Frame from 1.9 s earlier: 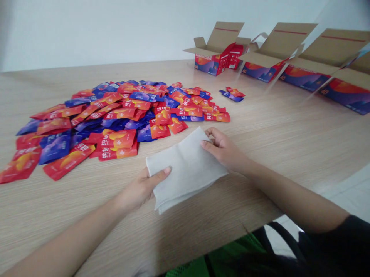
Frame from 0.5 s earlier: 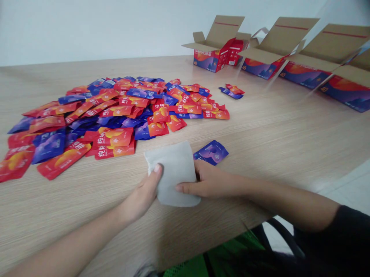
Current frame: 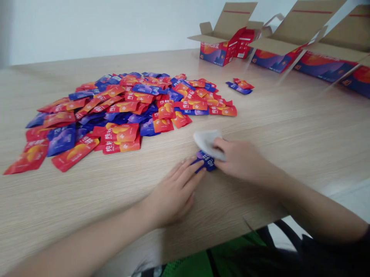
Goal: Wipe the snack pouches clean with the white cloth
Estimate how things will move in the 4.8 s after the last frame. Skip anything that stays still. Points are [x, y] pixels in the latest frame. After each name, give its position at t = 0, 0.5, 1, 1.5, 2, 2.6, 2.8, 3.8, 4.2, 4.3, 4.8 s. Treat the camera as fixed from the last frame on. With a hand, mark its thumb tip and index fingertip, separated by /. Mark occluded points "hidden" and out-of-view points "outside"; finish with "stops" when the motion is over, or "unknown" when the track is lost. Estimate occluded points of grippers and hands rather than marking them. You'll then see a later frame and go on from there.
white cloth: [209, 143] [196, 147] [206, 131] [203, 141] [195, 152] [210, 136] [199, 145] [198, 152] [197, 153] [200, 148] [213, 134]
left hand: [190, 193]/[206, 173] [199, 196]/[198, 166] [196, 199]/[194, 168] [194, 198]/[194, 168] [194, 198]/[193, 172] [192, 196]/[193, 169] [192, 198]/[191, 170] [189, 193]/[191, 171] stops
right hand: [218, 156]/[217, 151] [202, 161]/[195, 147] [218, 143]/[206, 125] [204, 158]/[195, 141] [202, 166]/[187, 150] [210, 159]/[198, 140] [207, 160]/[192, 144] [207, 166]/[191, 149] [207, 168]/[191, 151] [207, 164]/[191, 149] [213, 151]/[202, 136]

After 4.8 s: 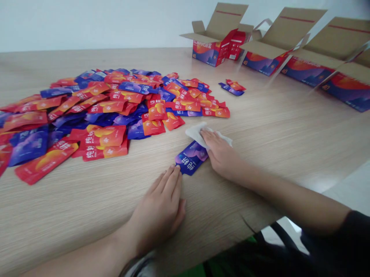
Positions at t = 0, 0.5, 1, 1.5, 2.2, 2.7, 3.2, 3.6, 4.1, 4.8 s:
white cloth: [206, 136] [201, 143] [189, 160] [204, 140] [193, 152] [207, 138] [196, 148] [190, 153] [189, 154] [192, 158]
right hand: [207, 155]/[196, 138] [204, 163]/[188, 146] [197, 175]/[179, 162] [207, 161]/[192, 146] [202, 169]/[184, 156] [210, 158]/[194, 143] [203, 164]/[185, 152] [196, 168]/[180, 156] [186, 174]/[176, 155] [185, 175]/[175, 152]

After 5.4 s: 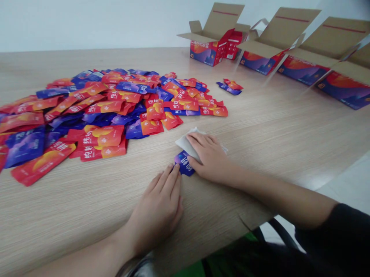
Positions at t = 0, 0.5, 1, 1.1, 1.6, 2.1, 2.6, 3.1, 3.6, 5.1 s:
white cloth: [197, 144] [187, 154] [188, 153] [199, 142] [195, 143] [185, 154] [193, 138] [190, 139] [185, 146] [183, 147]
right hand: [187, 160]/[183, 140] [181, 171]/[174, 150] [182, 168]/[176, 148] [188, 157]/[185, 139] [186, 159]/[184, 141] [180, 173]/[174, 151] [186, 153]/[182, 135] [184, 158]/[179, 139] [181, 167]/[175, 146] [182, 168]/[173, 148]

